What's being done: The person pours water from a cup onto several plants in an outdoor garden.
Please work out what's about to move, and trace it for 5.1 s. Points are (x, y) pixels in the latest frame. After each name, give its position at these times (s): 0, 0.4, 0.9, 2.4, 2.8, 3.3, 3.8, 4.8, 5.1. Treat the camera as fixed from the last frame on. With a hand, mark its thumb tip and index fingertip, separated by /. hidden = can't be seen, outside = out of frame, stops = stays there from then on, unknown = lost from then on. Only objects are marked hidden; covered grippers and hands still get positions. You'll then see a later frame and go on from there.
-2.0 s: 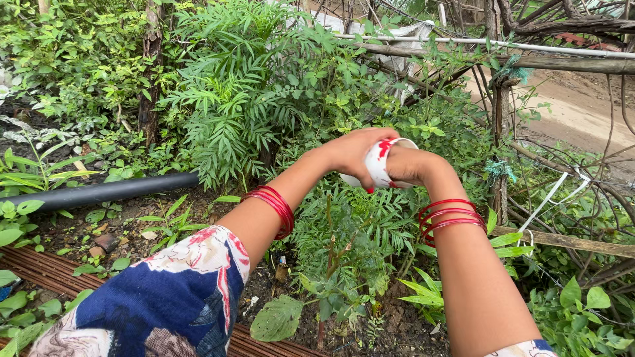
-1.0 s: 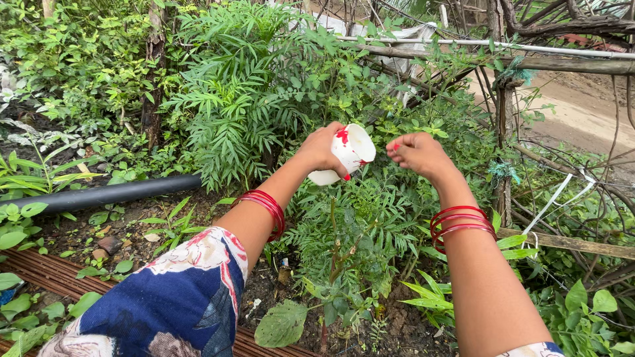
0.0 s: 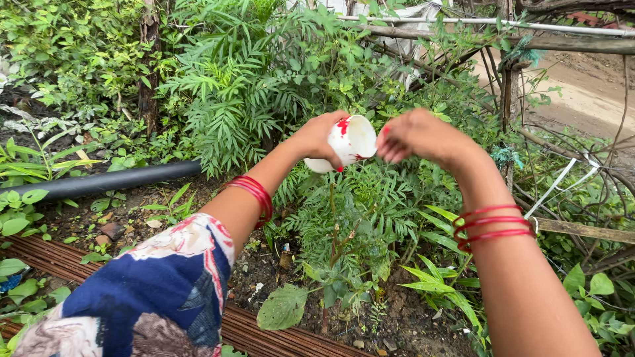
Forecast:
white plastic cup with red markings: (342, 144) (328, 150) (370, 177) (283, 146) (244, 144) (261, 159) (263, 152) (310, 145) (299, 150)
left hand: (339, 168)/(349, 120) (319, 176)/(338, 128) (346, 199)/(388, 149) (279, 172)/(294, 122) (242, 170)/(241, 121) (258, 181)/(273, 137) (258, 174)/(268, 134) (296, 166)/(317, 126) (290, 175)/(301, 134)
right hand: (390, 130)/(382, 147) (374, 170)/(370, 175) (360, 193)/(352, 177) (293, 150)/(286, 153) (316, 100)/(307, 99) (272, 169)/(264, 164) (285, 136)/(281, 143) (295, 165)/(289, 159) (337, 144)/(327, 147)

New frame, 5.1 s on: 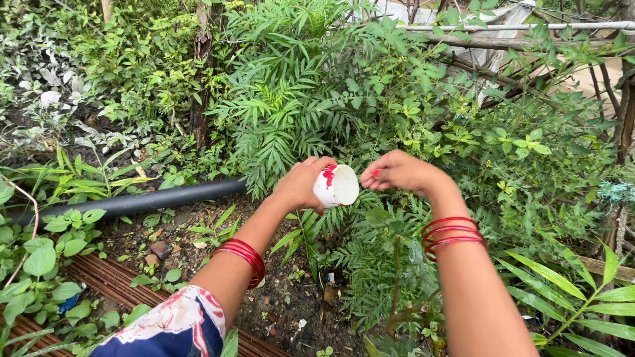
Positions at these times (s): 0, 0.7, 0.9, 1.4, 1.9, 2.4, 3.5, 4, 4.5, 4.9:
white plastic cup with red markings: (331, 186) (352, 180) (378, 184) (356, 181) (384, 178) (427, 206) (430, 186) (469, 215) (401, 185) (438, 211)
left hand: (320, 216)/(334, 167) (341, 211)/(358, 158) (360, 211)/(388, 160) (345, 212)/(357, 161) (368, 208)/(382, 155) (405, 232)/(442, 179) (418, 217)/(435, 158) (446, 244)/(486, 185) (384, 217)/(401, 163) (418, 242)/(454, 190)
right hand: (376, 177)/(365, 180) (369, 183)/(366, 189) (362, 198)/(362, 193) (404, 176)/(394, 179) (436, 172)/(424, 173) (409, 221)/(403, 204) (474, 181)/(461, 180) (451, 220)/(443, 212) (484, 202)/(469, 206) (438, 222)/(429, 219)

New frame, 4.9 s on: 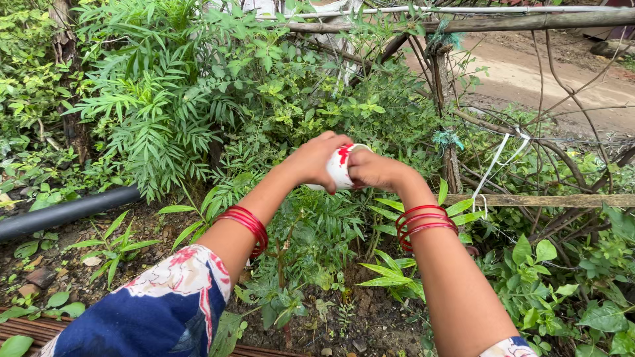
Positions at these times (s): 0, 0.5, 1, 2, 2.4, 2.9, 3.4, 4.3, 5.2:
white plastic cup with red markings: (340, 167) (328, 163) (305, 167) (358, 184) (367, 191) (405, 195) (380, 174) (410, 183) (389, 180)
left hand: (328, 195)/(350, 148) (318, 191)/(330, 144) (300, 191)/(305, 147) (345, 204)/(370, 164) (353, 210)/(380, 175) (388, 217)/(425, 171) (370, 196)/(389, 152) (402, 206)/(418, 162) (377, 202)/(395, 161)
right hand: (343, 177)/(336, 176) (356, 147)/(348, 154) (354, 152)/(343, 153) (473, 200)/(460, 198) (477, 200)/(465, 198) (402, 198)/(398, 197) (466, 156)/(453, 165) (445, 180)/(434, 179) (475, 172)/(459, 165)

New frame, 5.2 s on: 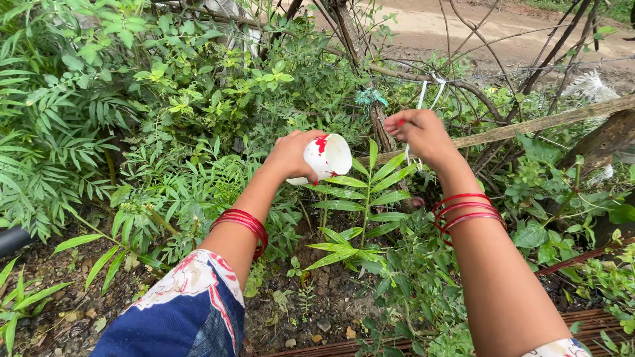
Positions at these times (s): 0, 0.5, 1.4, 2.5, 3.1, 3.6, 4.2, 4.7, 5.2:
white plastic cup with red markings: (322, 159) (333, 158) (312, 161) (261, 142) (186, 148) (101, 193) outside (7, 175) outside
left hand: (314, 186)/(324, 136) (326, 184)/(331, 135) (307, 187)/(315, 140) (259, 167)/(272, 119) (185, 181)/(190, 116) (77, 237)/(118, 145) outside (9, 207)/(7, 142) outside
right hand: (405, 130)/(389, 126) (393, 152)/(380, 151) (377, 159)/(367, 167) (293, 125)/(286, 134) (209, 136)/(200, 140) (109, 204)/(86, 193) (94, 97)/(87, 100) (43, 170)/(37, 176) (44, 152)/(46, 152)

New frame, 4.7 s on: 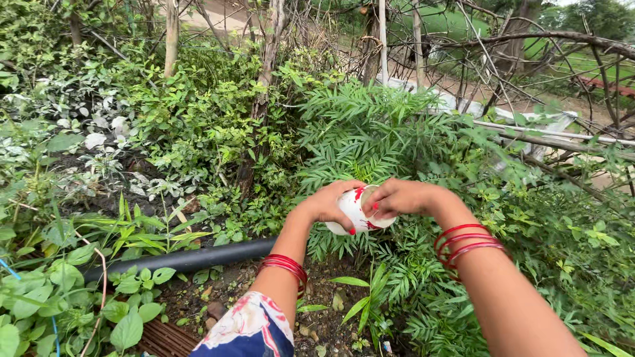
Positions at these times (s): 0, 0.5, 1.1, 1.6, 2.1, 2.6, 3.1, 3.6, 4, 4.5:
white plastic cup with red markings: (357, 210) (355, 191) (309, 186) (315, 184) (355, 185) (315, 181) (345, 180) (326, 179) (318, 180) (350, 191)
left hand: (350, 233)/(366, 189) (341, 206)/(373, 176) (304, 202)/(314, 171) (312, 203)/(317, 165) (343, 204)/(364, 165) (313, 201)/(316, 164) (336, 199)/(354, 160) (326, 198)/(326, 160) (323, 197)/(317, 160) (334, 210)/(356, 174)
right hand: (378, 216)/(366, 216) (357, 194)/(354, 193) (381, 139)/(371, 140) (369, 147)/(360, 146) (348, 203)/(339, 190) (385, 154)/(374, 150) (350, 186)/(344, 187) (361, 154)/(352, 157) (372, 158)/(370, 142) (347, 199)/(342, 198)

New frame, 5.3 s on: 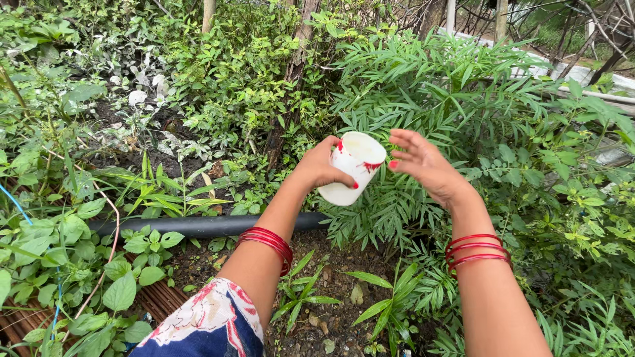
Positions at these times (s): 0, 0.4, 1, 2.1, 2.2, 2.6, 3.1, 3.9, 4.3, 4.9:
white plastic cup with red markings: (352, 169) (390, 175) (433, 234) (451, 200) (432, 198) (424, 211) (448, 218) (433, 229) (451, 221) (424, 217)
left hand: (352, 187)/(341, 146) (368, 152)/(366, 133) (399, 212)/(404, 210) (415, 198)/(423, 194) (402, 189)/(409, 184) (406, 207)/(413, 209) (409, 177)/(416, 174) (417, 193)/(426, 197) (415, 173)/(426, 171) (407, 212)/(412, 216)
right hand: (390, 166)/(392, 134) (383, 202)/(397, 141) (436, 268)/(422, 183) (445, 238)/(450, 169) (428, 235)/(434, 169) (425, 239)/(429, 179) (448, 244)/(454, 186) (437, 256)/(437, 200) (448, 248)/(456, 190) (426, 247)/(424, 186)

